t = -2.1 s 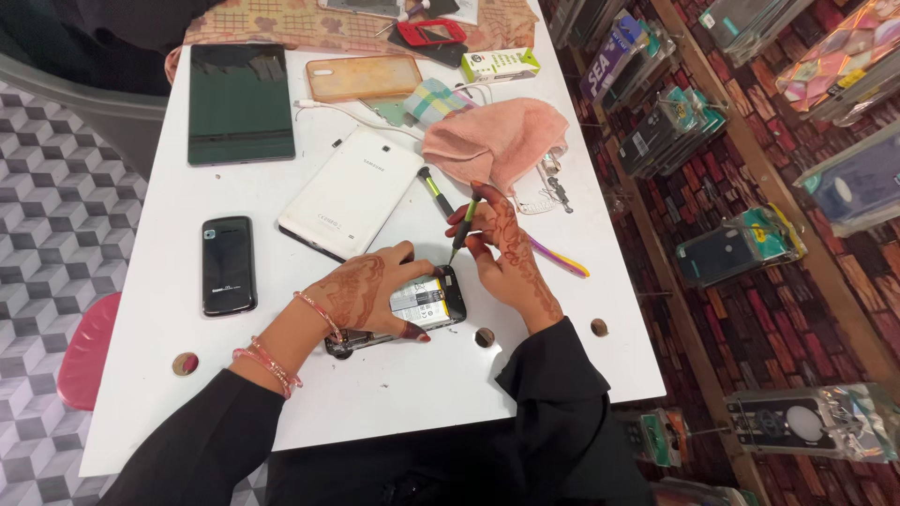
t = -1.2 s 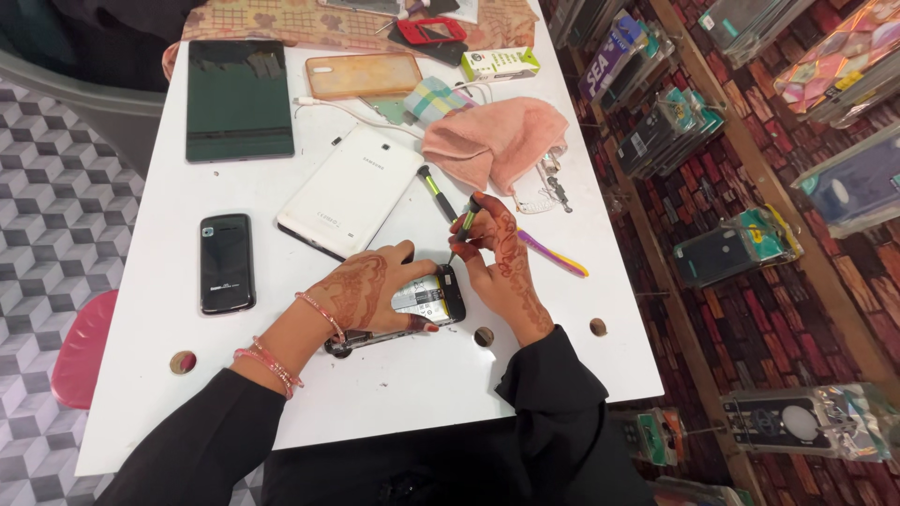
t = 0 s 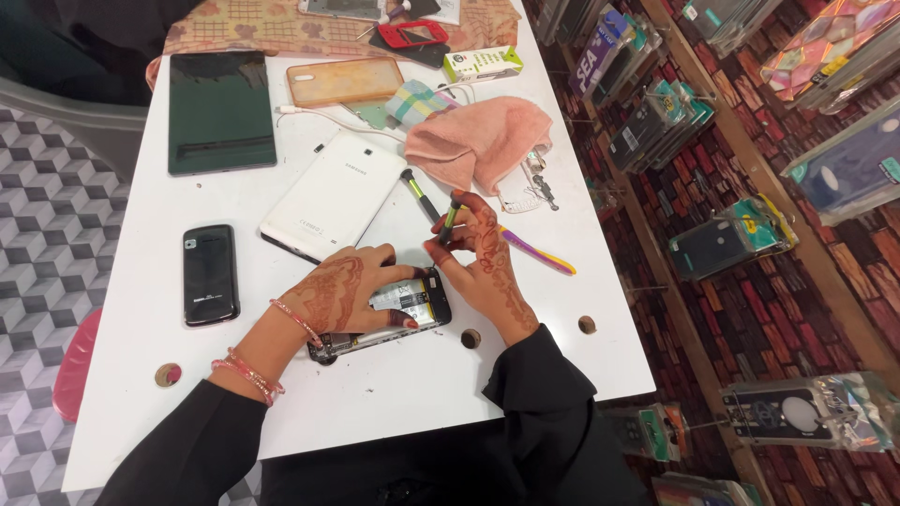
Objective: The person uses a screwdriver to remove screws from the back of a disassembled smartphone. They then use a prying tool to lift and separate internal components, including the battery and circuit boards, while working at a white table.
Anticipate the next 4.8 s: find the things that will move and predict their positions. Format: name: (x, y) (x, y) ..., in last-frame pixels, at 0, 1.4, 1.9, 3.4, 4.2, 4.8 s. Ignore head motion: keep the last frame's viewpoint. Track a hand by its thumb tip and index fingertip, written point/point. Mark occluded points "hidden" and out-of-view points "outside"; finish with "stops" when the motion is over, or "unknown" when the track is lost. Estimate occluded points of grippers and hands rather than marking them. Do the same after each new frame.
black and green screwdriver: (446, 231) (450, 227) (439, 234) (442, 231) (452, 251) (438, 255)
right hand: (432, 250)/(459, 195) (439, 244)/(463, 196) (428, 252)/(445, 204) (453, 246)/(453, 191) (442, 272)/(440, 209) (440, 270)/(433, 246)

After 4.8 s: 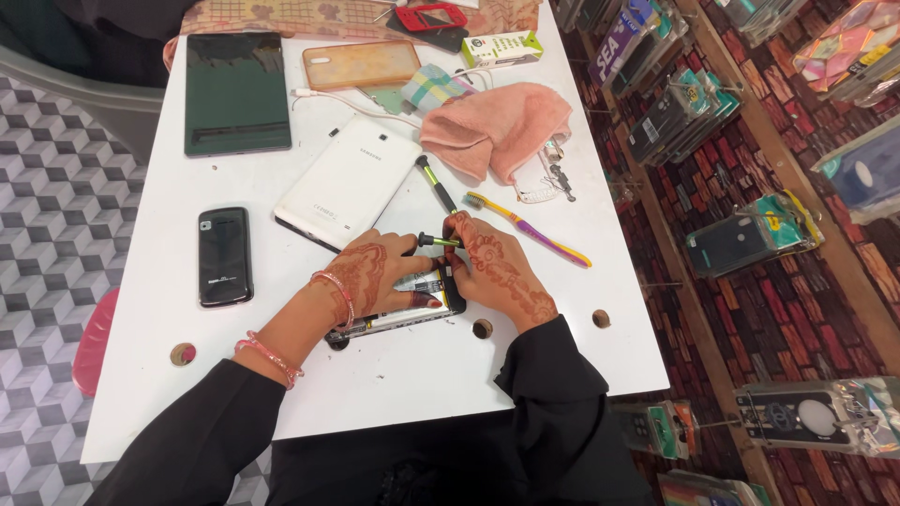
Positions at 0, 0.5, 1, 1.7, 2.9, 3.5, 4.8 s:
right hand: (454, 259)/(448, 233) (458, 266)/(447, 238) (455, 260)/(453, 237) (457, 271)/(449, 234) (451, 270)/(447, 230) (477, 249)/(464, 217) (451, 266)/(461, 227)

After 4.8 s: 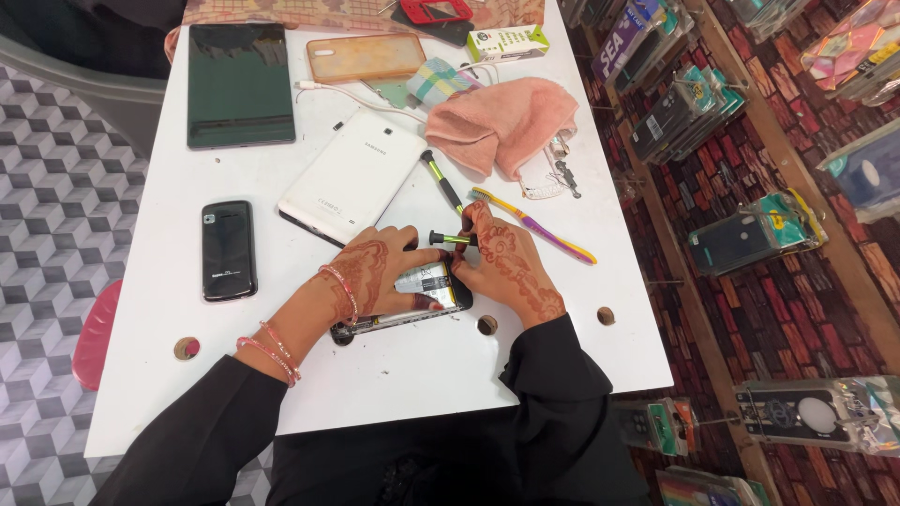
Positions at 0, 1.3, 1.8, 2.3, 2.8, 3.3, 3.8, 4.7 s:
opened smartphone with exposed battery: (402, 297) (398, 294) (381, 297) (379, 297) (378, 293) (373, 298) stops
black and green screwdriver: (465, 240) (450, 242) (448, 245) (472, 222) (480, 218) stops
left hand: (432, 308)/(442, 258) (426, 329)/(435, 264) (384, 335)/(420, 275) (418, 281)/(443, 272) (432, 286)/(442, 277) (423, 282)/(446, 272) (424, 287)/(443, 279) (422, 295)/(437, 282)
right hand: (455, 260)/(466, 222) (464, 250)/(463, 245) (469, 262)/(460, 243) (453, 220)/(468, 204) (457, 214)/(479, 193) (456, 214)/(483, 198) (459, 214)/(481, 190) (461, 211)/(484, 189)

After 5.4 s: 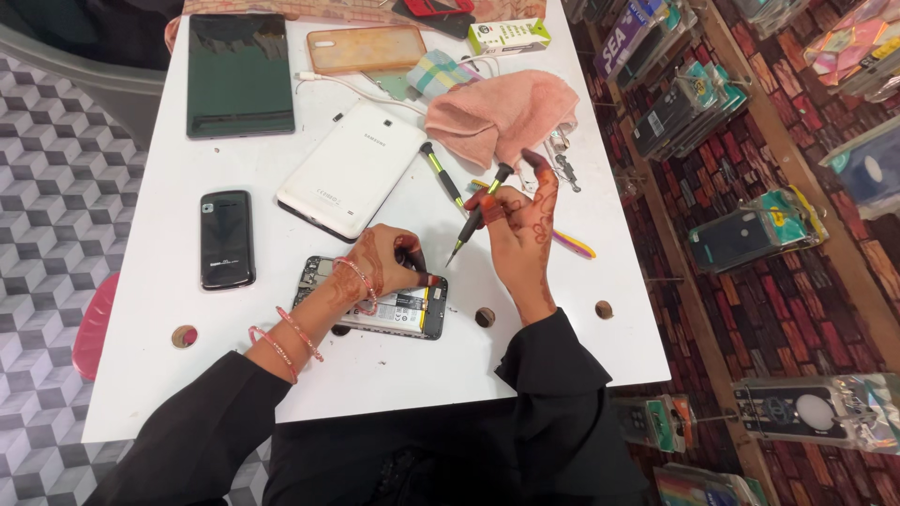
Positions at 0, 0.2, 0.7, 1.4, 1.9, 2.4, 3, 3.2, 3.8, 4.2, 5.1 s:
black and green screwdriver: (477, 215) (460, 233) (462, 238) (458, 241) (458, 249) (458, 253) (460, 240) (494, 221) (466, 250) (466, 243) (476, 233)
left hand: (434, 285)/(414, 272) (435, 285)/(415, 275) (436, 286)/(415, 277) (437, 285)/(415, 275) (438, 287)/(416, 273) (440, 288)/(416, 272) (440, 289)/(417, 272) (440, 288)/(416, 271) (432, 282)/(416, 268) (434, 280)/(414, 263) (396, 355)/(401, 281)
right hand: (487, 199)/(521, 162) (469, 215)/(490, 192) (467, 223)/(484, 199) (451, 241)/(471, 212) (454, 264)/(473, 243) (457, 257)/(465, 238) (463, 231)/(474, 193) (495, 203)/(501, 164) (451, 278)/(448, 251) (459, 265)/(456, 239) (418, 243)/(429, 229)

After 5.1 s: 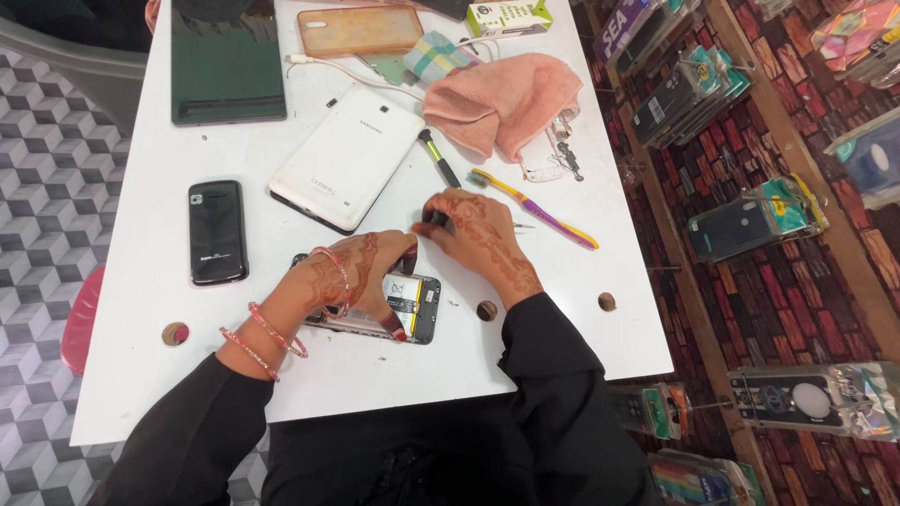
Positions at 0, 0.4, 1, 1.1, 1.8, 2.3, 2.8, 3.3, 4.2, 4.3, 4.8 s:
opened smartphone with exposed battery: (363, 299) (363, 300) (366, 297) (370, 295) (406, 275) (406, 275) (406, 275) (389, 259) (358, 234) stops
black and green screwdriver: (475, 222) (458, 209) (471, 198) (473, 195) (507, 189) (499, 195) (479, 154) (484, 159) (450, 180) (450, 180) (436, 189)
white Samsung tablet: (346, 157) (346, 157) (346, 157) (346, 157) (352, 151) (348, 130) stops
left hand: (395, 345)/(399, 271) (345, 346)/(349, 257) (354, 341)/(359, 246) (361, 339)/(359, 255) (376, 232)/(309, 191) (357, 186)/(314, 162) (403, 212)/(363, 161) (404, 294)/(423, 244) (402, 265)/(410, 222) stops
right hand: (416, 232)/(428, 217) (392, 255)/(419, 212) (403, 230)/(434, 194) (408, 216)/(439, 194) (498, 159)/(499, 165) (516, 157)/(493, 175) (478, 158)/(536, 123) (476, 162)/(533, 119) (439, 197)/(472, 140) (439, 196)/(470, 140) (425, 202)/(442, 156)

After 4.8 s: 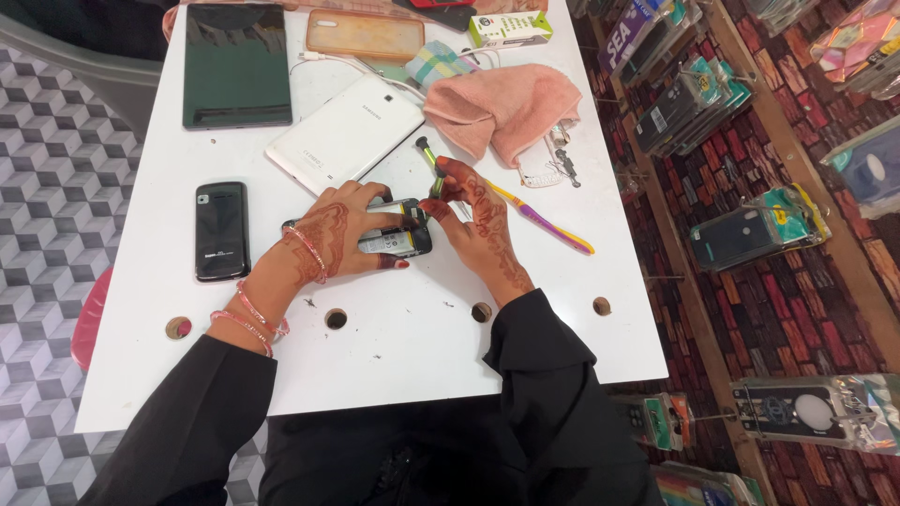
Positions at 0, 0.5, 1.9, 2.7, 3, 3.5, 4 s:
black and green screwdriver: (435, 193) (432, 191) (441, 189) (440, 195) (441, 195) (443, 196) (461, 178)
right hand: (424, 206)/(440, 160) (428, 204)/(436, 158) (431, 205)/(456, 152) (443, 195)/(454, 156) (445, 207)/(451, 159) (450, 205)/(454, 158) (466, 189)/(484, 150)

